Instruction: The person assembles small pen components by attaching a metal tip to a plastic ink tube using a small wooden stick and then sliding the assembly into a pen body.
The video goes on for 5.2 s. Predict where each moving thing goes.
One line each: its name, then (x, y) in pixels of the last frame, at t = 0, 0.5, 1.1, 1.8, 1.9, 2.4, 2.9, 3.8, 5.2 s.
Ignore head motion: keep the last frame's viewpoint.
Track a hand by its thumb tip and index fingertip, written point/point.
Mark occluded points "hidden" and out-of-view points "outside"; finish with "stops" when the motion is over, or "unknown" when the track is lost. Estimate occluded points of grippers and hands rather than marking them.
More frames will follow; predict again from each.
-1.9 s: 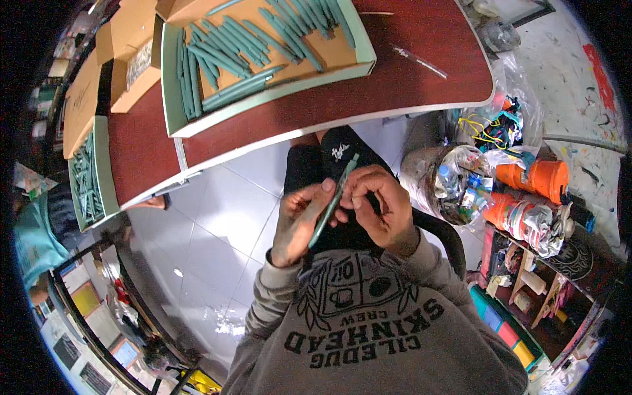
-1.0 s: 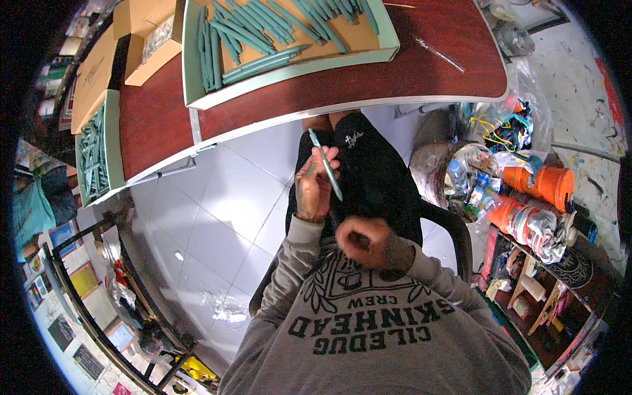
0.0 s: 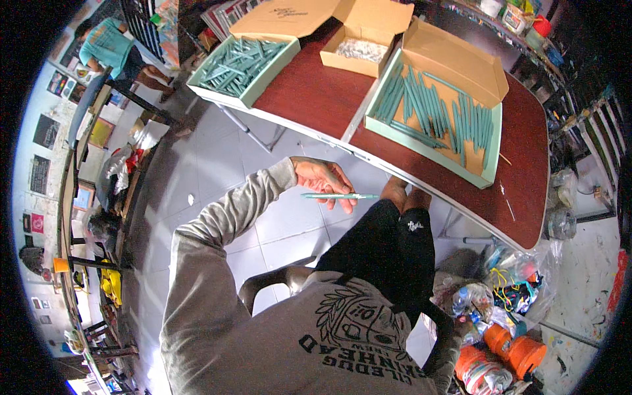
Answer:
teal pen in clear wrapper: (339, 197) (221, 62) hidden hidden hidden hidden hidden hidden hidden
clear plastic sleeve with white print: (508, 202) (508, 202) (508, 202) (508, 202) (503, 198) (500, 211) (487, 227) (492, 217) (451, 226)
left hand: (346, 192)/(351, 204) (217, 60)/(224, 56) (225, 56)/(219, 49) (464, 187)/(477, 183) (474, 211)/(484, 204) (471, 230)/(466, 233) (471, 226)/(467, 236) (463, 229)/(466, 221) (455, 234)/(454, 224)
right hand: (462, 312)/(464, 309) (455, 310)/(459, 306) (447, 323)/(453, 318) (506, 207)/(515, 197) (501, 202)/(508, 195) (484, 227)/(500, 212) (477, 241)/(486, 229) (487, 212)/(491, 209) (480, 222)/(465, 223)

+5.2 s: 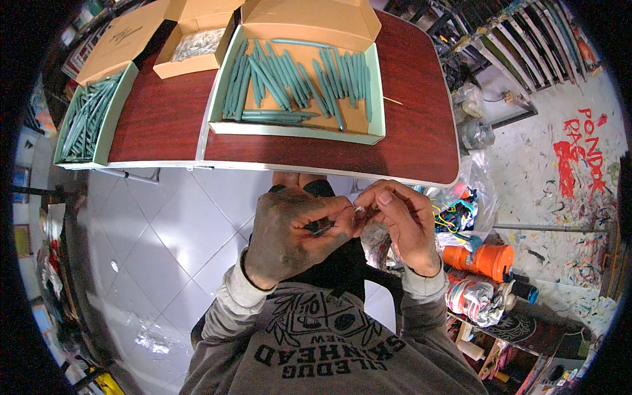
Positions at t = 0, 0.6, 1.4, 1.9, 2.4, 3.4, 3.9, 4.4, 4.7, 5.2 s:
clear plastic sleeve with white print: (344, 217) (340, 218) (343, 209) (338, 211) (337, 205) (314, 204) (293, 238) (310, 192) (301, 196) (286, 204)
left hand: (353, 223)/(347, 212) (340, 226)/(342, 212) (334, 220)/(333, 217) (332, 217)/(332, 208) (328, 212)/(325, 205) (304, 211)/(297, 197) (291, 206)/(289, 208) (295, 200)/(290, 192) (285, 207)/(284, 194) (275, 210)/(269, 194)
right hand: (380, 196)/(362, 202) (363, 211)/(355, 208) (353, 210)/(347, 202) (347, 218)/(350, 201) (346, 211)/(346, 180) (326, 204)/(325, 193) (321, 207)/(309, 199) (323, 196)/(326, 180) (301, 209)/(298, 185) (302, 211)/(294, 193)

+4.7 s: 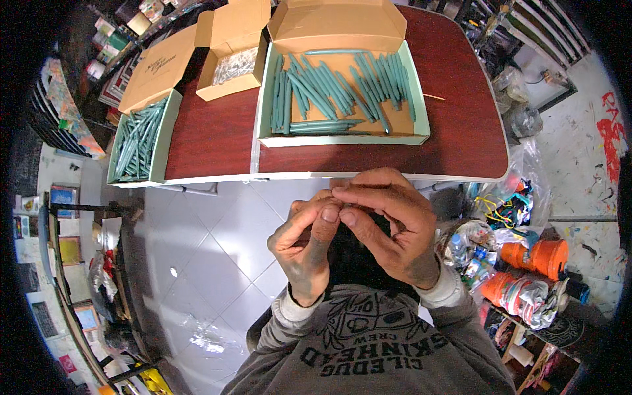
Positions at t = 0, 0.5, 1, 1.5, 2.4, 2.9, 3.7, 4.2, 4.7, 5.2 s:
clear plastic sleeve with white print: (349, 203) (334, 211) (342, 221) (335, 241) (331, 232) (338, 228) (340, 219) (335, 224) (335, 192) (336, 204)
left hand: (335, 214)/(334, 202) (325, 217)/(319, 202) (326, 210)/(323, 202) (330, 214)/(323, 200) (333, 215)/(325, 201) (333, 216)/(328, 202) (332, 216)/(331, 202) (331, 213)/(326, 202) (328, 227)/(320, 209) (322, 222)/(318, 213)
right hand: (348, 215)/(344, 193) (350, 217)/(341, 200) (350, 207)/(343, 206) (351, 200)/(341, 209) (350, 225)/(347, 212) (350, 216)/(354, 208) (348, 226)/(356, 214) (347, 236)/(353, 218) (346, 228)/(352, 215) (345, 228)/(353, 209)

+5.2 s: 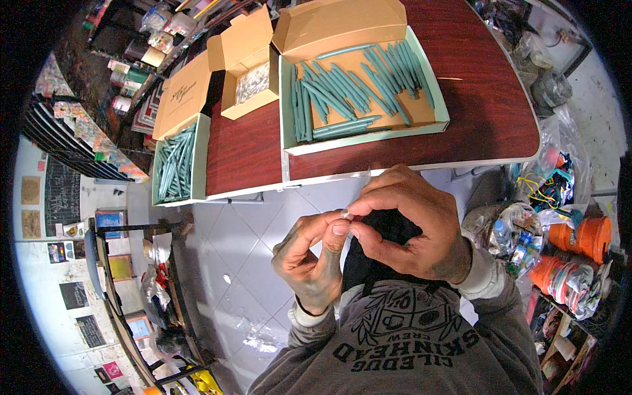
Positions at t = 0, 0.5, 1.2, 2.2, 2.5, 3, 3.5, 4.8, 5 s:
clear plastic sleeve with white print: (352, 205) (351, 226) (354, 228) (354, 263) (369, 255) (365, 258) (352, 252) (369, 269) (362, 253)
left hand: (342, 223)/(338, 215) (344, 222)/(337, 213) (338, 223)/(340, 219) (338, 231)/(339, 226) (349, 227)/(343, 226) (349, 225)/(347, 227) (330, 218)/(340, 222) (340, 231)/(344, 235) (320, 230)/(322, 231)
right hand: (360, 229)/(363, 211) (357, 227)/(363, 214) (367, 217)/(370, 206) (368, 239)/(360, 226) (358, 221)/(363, 210) (360, 212)/(363, 212) (360, 229)/(353, 217) (368, 248)/(359, 239) (367, 232)/(369, 219)

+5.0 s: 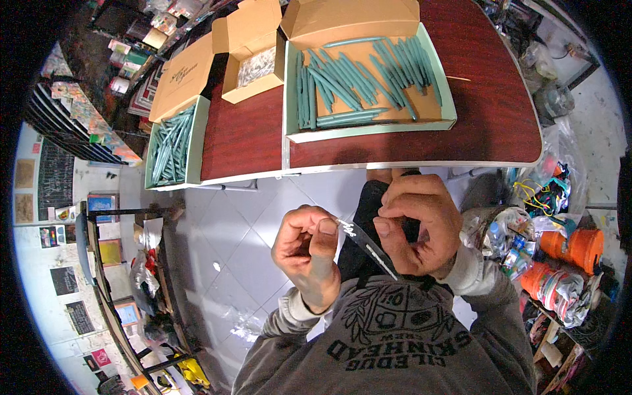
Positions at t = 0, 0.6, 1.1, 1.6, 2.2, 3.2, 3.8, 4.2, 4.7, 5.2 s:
clear plastic sleeve with white print: (365, 246) (341, 219) (345, 225) (348, 225) (351, 226) (306, 188) (299, 202) (298, 211) (299, 231) (317, 237)
left hand: (324, 220)/(325, 221) (335, 222)/(323, 225) (342, 227)/(332, 228) (350, 227)/(342, 227) (338, 217)/(339, 221) (301, 187)/(305, 181) (308, 211)/(306, 212) (302, 219)/(305, 220) (278, 212)/(285, 212) (284, 206)/(299, 206)
right hand: (373, 225)/(377, 211) (352, 231)/(351, 216) (348, 234)/(362, 220) (351, 243)/(367, 229) (352, 226)/(356, 216) (338, 214)/(342, 199) (308, 193)/(296, 177) (304, 205)/(306, 196) (303, 209)/(289, 198) (317, 207)/(286, 191)

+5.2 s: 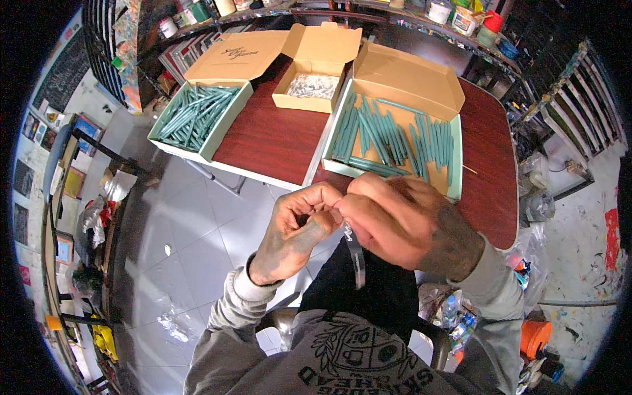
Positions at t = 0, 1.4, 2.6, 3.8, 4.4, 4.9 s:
clear plastic sleeve with white print: (354, 250) (418, 101) (489, 47) (492, 49) (497, 37) (475, 52)
small wooden stick: (470, 169) (469, 168) (533, 29) (534, 35) (534, 38) (542, 41)
left hand: (334, 214)/(345, 219) (413, 76)/(414, 73) (492, 26)/(486, 26) (489, 32)/(486, 25) (492, 43)/(488, 27) (480, 46)/(479, 41)
right hand: (363, 225)/(352, 202) (473, 173)/(474, 163) (517, 48)/(521, 43) (510, 49)/(521, 47) (509, 47)/(519, 46) (521, 54)/(525, 50)

